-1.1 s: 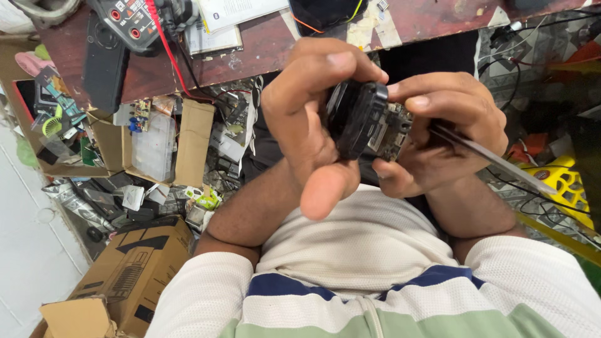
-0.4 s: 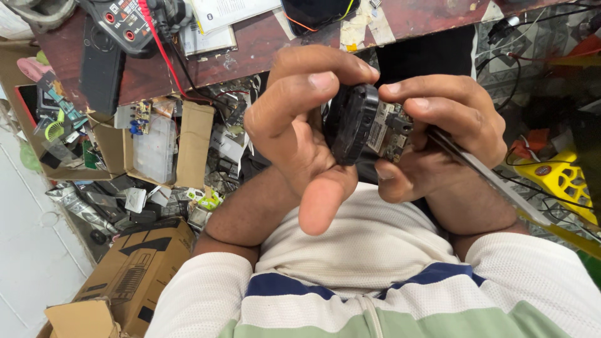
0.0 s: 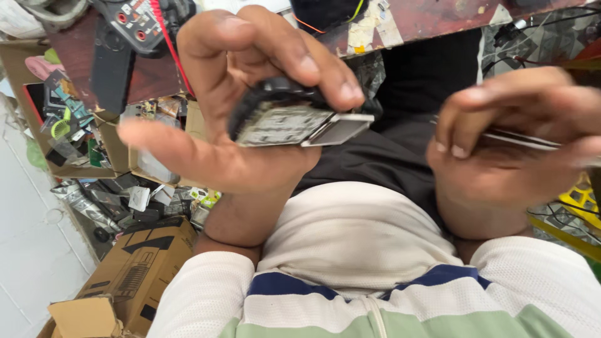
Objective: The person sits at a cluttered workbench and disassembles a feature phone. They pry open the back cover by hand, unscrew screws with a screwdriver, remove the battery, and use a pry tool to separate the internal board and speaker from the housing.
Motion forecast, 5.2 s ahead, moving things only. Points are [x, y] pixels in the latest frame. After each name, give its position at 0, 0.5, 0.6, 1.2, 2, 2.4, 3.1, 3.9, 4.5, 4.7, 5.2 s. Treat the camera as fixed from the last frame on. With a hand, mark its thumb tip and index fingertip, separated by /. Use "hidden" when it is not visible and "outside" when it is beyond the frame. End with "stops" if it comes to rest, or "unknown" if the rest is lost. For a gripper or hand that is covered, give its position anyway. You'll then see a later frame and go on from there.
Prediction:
black plastic phone housing: [277, 96] [288, 75] [288, 74] [290, 70] [300, 69] [308, 70] [307, 73] [309, 55] [293, 52] [287, 67] [265, 103]
phone circuit board with screen: [299, 128] [279, 102] [279, 101] [281, 94] [284, 87] [295, 93] [296, 110] [298, 95] [316, 102] [377, 108] [470, 114]
metal tweezers: [526, 143] [497, 128] [496, 128] [463, 141] [467, 103] [424, 185] [463, 92] [449, 61] [500, 49] [410, 111] [474, 77]
left hand: [123, 157]/[245, 41] [138, 59]/[230, 56] [142, 57]/[230, 53] [196, 47]/[249, 51] [216, 15]/[266, 29] [231, 27]/[280, 45] [251, 28]/[308, 51] [297, 39]/[303, 29] [310, 47]/[289, 34] [333, 63]/[295, 39] [188, 121]/[241, 77]
right hand: [563, 170]/[522, 105] [501, 145]/[537, 103] [488, 146]/[538, 100] [382, 150]/[422, 132] [446, 115]/[476, 101] [370, 167]/[410, 164] [426, 105]/[459, 92] [415, 64]/[443, 54] [428, 78]/[429, 40] [348, 159]/[369, 74] [392, 141]/[452, 67]

